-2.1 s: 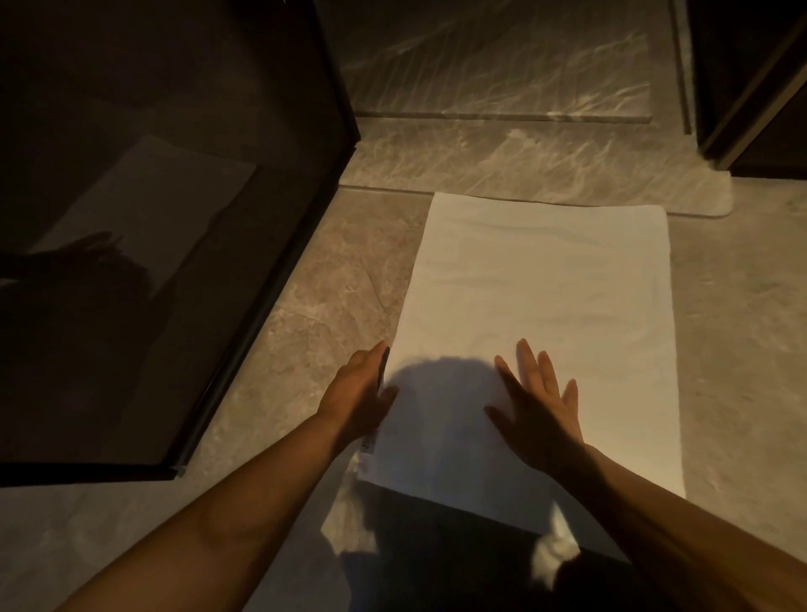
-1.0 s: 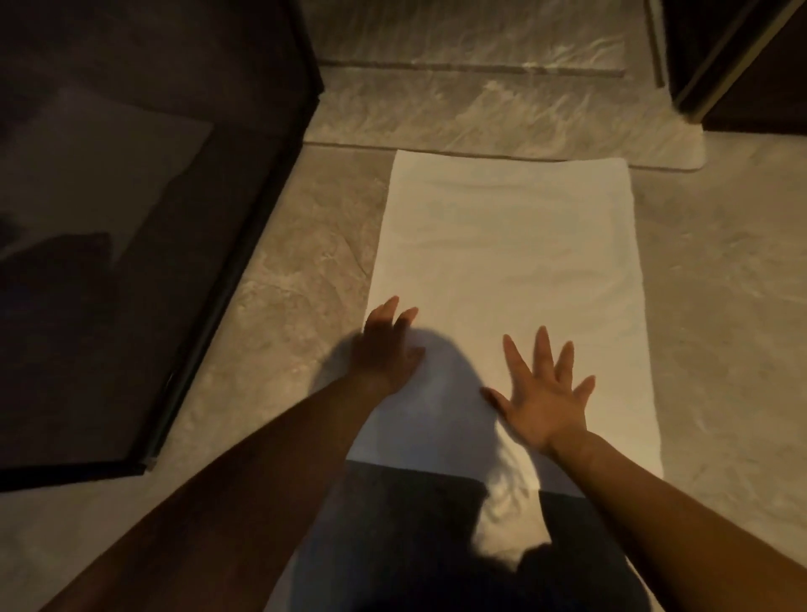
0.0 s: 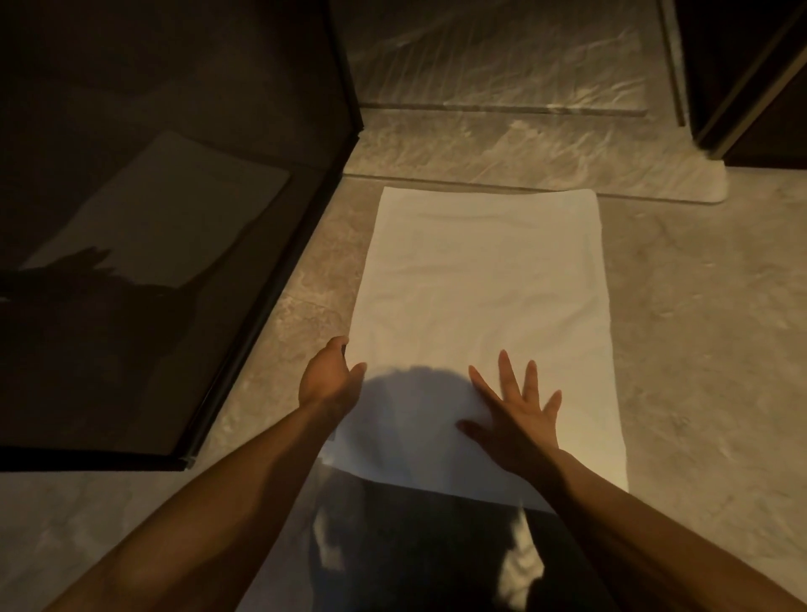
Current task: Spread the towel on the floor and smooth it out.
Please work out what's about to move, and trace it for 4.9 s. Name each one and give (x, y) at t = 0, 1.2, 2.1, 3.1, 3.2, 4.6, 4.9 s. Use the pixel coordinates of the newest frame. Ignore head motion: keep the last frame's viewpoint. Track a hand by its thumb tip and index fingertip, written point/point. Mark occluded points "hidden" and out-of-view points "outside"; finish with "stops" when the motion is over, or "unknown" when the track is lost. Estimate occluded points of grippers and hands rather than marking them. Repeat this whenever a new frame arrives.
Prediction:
white towel: (482, 328) (470, 329) (480, 333) (488, 334) (491, 333) (573, 345) (575, 346)
left hand: (363, 360)/(344, 336) (498, 377)/(483, 341) (465, 415)/(449, 365) (499, 410)/(491, 363) (496, 411)/(489, 361) (519, 419)/(518, 362) (515, 431)/(517, 369)
right hand: (456, 420)/(474, 363) (591, 383)/(607, 353) (641, 387)/(660, 360) (602, 375)/(608, 378) (629, 372)/(632, 374) (645, 404)/(664, 367) (623, 410)/(634, 374)

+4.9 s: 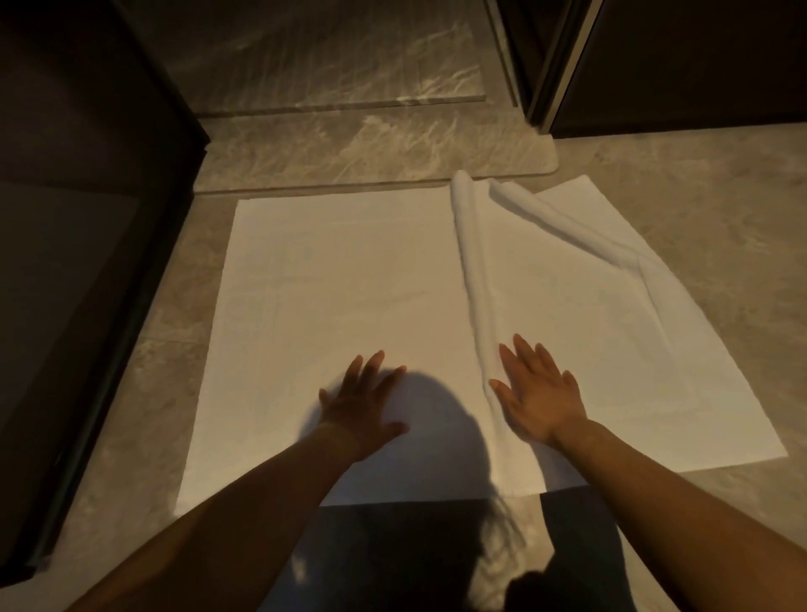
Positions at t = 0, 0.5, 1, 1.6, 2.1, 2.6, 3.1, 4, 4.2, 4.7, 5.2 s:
white towel: (448, 328) (441, 327) (416, 332) (415, 334) (423, 328) (423, 324) (419, 322) (423, 317) (422, 314) (417, 315) (436, 314)
left hand: (406, 425)/(400, 363) (387, 427)/(384, 363) (343, 441)/(340, 374) (353, 433)/(336, 365) (356, 423)/(344, 355) (359, 418)/(345, 349) (360, 417)/(343, 348) (401, 309)/(389, 277) (399, 311)/(389, 279) (505, 296)/(495, 270) (506, 304)/(499, 267)
right hand: (496, 379)/(504, 343) (455, 408)/(458, 357) (424, 415)/(424, 362) (413, 412)/(424, 357) (420, 403)/(430, 349) (420, 394)/(430, 342) (420, 393)/(430, 338) (422, 290)/(421, 257) (472, 280)/(474, 249) (520, 285)/(525, 254) (592, 315)/(593, 283)

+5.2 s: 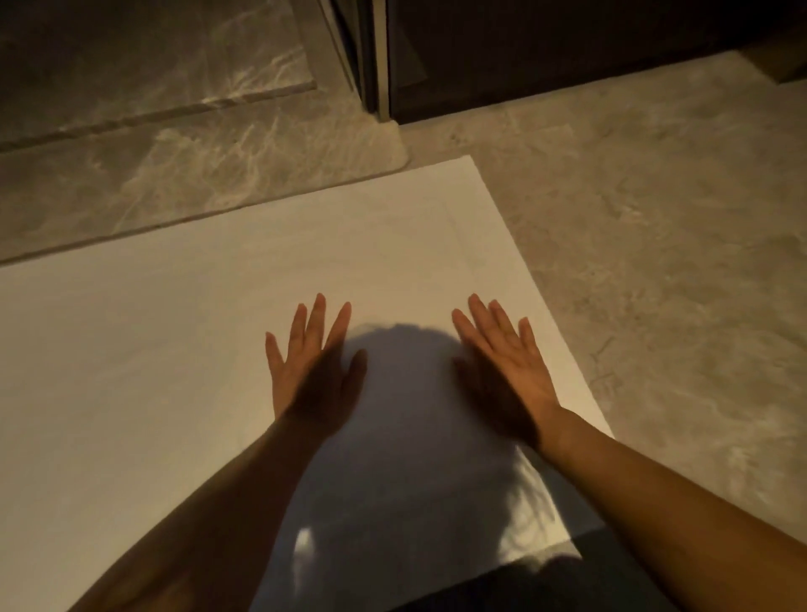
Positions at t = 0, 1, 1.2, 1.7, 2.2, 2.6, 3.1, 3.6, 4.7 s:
white towel: (258, 397) (246, 398) (177, 426) (234, 417) (214, 419) (208, 425) (177, 434) (184, 415) (198, 415)
left hand: (360, 353)/(345, 305) (442, 419)/(446, 364) (368, 471)/(373, 406) (197, 542)/(187, 474) (162, 550)/(153, 480) (61, 587)/(37, 523) outside (39, 457)/(28, 405) (92, 409)/(88, 359)
right hand: (454, 355)/(458, 304) (517, 460)/(537, 400) (425, 469)/(448, 398) (203, 531)/(215, 461) (169, 529)/(187, 451) (92, 559)/(116, 488) (77, 561)/(99, 487) (79, 434)/(100, 375) (120, 397)/(134, 342)

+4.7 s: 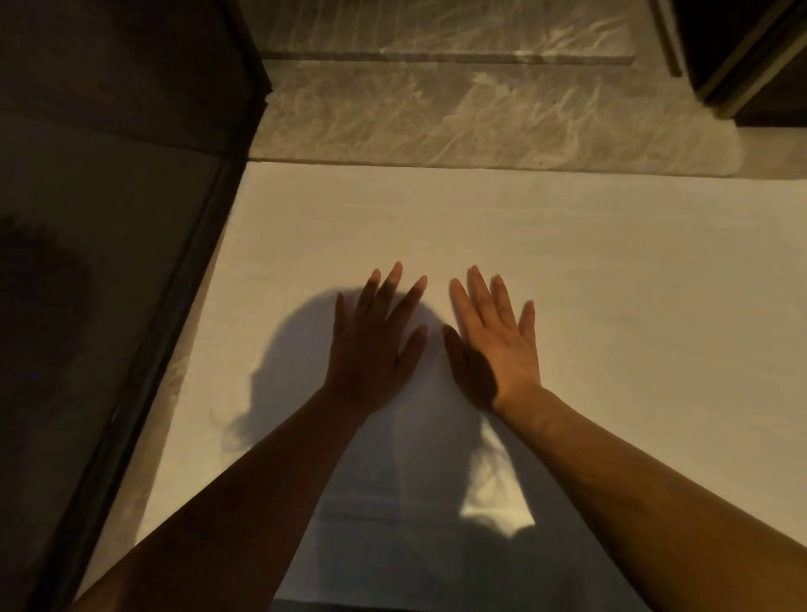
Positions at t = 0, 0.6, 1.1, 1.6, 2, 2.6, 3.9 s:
white towel: (517, 366) (516, 368) (523, 366) (528, 367) (538, 378) (556, 366) (579, 385)
left hand: (424, 326)/(419, 278) (476, 339)/(473, 290) (552, 371)/(552, 321) (602, 412)/(607, 361) (639, 330)/(634, 279) (647, 333)/(635, 282) (288, 512)/(267, 424)
right hand: (444, 322)/(456, 275) (563, 326)/(578, 283) (674, 372)/(691, 326) outside (693, 347)/(704, 301) outside (455, 449)/(469, 371)

